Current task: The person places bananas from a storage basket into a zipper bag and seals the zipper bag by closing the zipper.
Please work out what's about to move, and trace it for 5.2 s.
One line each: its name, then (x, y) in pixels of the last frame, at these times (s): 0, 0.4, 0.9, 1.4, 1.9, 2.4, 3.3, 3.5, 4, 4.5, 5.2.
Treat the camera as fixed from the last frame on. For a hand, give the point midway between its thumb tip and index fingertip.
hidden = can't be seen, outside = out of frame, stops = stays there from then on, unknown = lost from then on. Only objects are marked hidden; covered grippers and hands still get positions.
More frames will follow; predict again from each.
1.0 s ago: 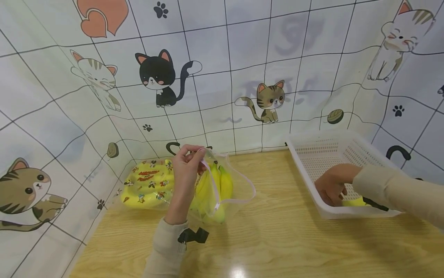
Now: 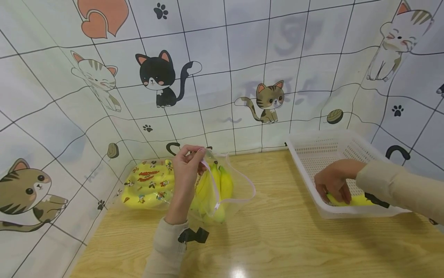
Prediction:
yellow banana: (352, 202) (351, 199) (347, 193) (348, 190) (335, 177) (332, 159) (306, 138) (295, 135) (263, 137) (241, 148) (226, 165)
right hand: (338, 202) (337, 196) (333, 188) (330, 175) (330, 161) (337, 145) (316, 123) (309, 120) (281, 121) (260, 131) (243, 150)

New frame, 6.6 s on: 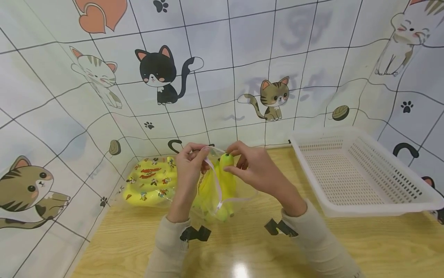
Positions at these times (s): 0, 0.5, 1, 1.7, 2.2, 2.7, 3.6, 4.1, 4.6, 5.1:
clear pink-zipper bag with bananas: (219, 186) (218, 187) (218, 186) (219, 187) (221, 186) (220, 186) (230, 189) (236, 184) (239, 183) (242, 184)
left hand: (211, 149) (213, 148) (214, 149) (213, 148) (211, 148) (207, 147) (211, 146) (212, 148) (214, 148) (265, 146)
right hand: (228, 163) (223, 164) (222, 167) (225, 163) (244, 157) (257, 163) (258, 165) (268, 146) (270, 148) (271, 149)

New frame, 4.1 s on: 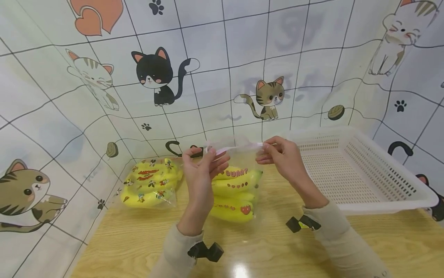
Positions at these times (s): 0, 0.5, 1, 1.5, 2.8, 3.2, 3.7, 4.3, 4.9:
clear pink-zipper bag with bananas: (233, 185) (236, 183) (239, 184) (240, 183) (239, 184) (241, 184) (243, 184) (246, 182) (244, 180)
left hand: (209, 149) (211, 148) (261, 146) (267, 146) (263, 147) (250, 147) (235, 149) (218, 151) (201, 153)
right hand: (264, 146) (266, 148) (267, 149) (268, 150) (268, 149) (273, 146) (276, 146) (281, 144) (283, 143)

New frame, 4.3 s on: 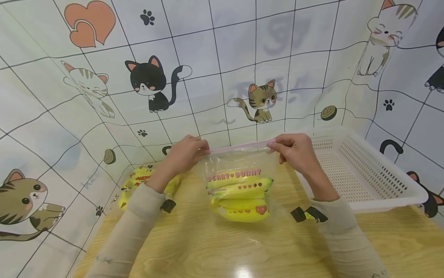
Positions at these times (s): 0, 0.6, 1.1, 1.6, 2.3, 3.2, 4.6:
clear pink-zipper bag with bananas: (239, 184) (237, 182) (236, 180) (235, 178) (233, 177) (226, 175) (227, 181)
left hand: (211, 154) (195, 156) (194, 153) (198, 154) (216, 173) (208, 169) (208, 173)
right hand: (272, 145) (274, 145) (271, 147) (267, 145) (260, 145) (248, 169) (245, 173)

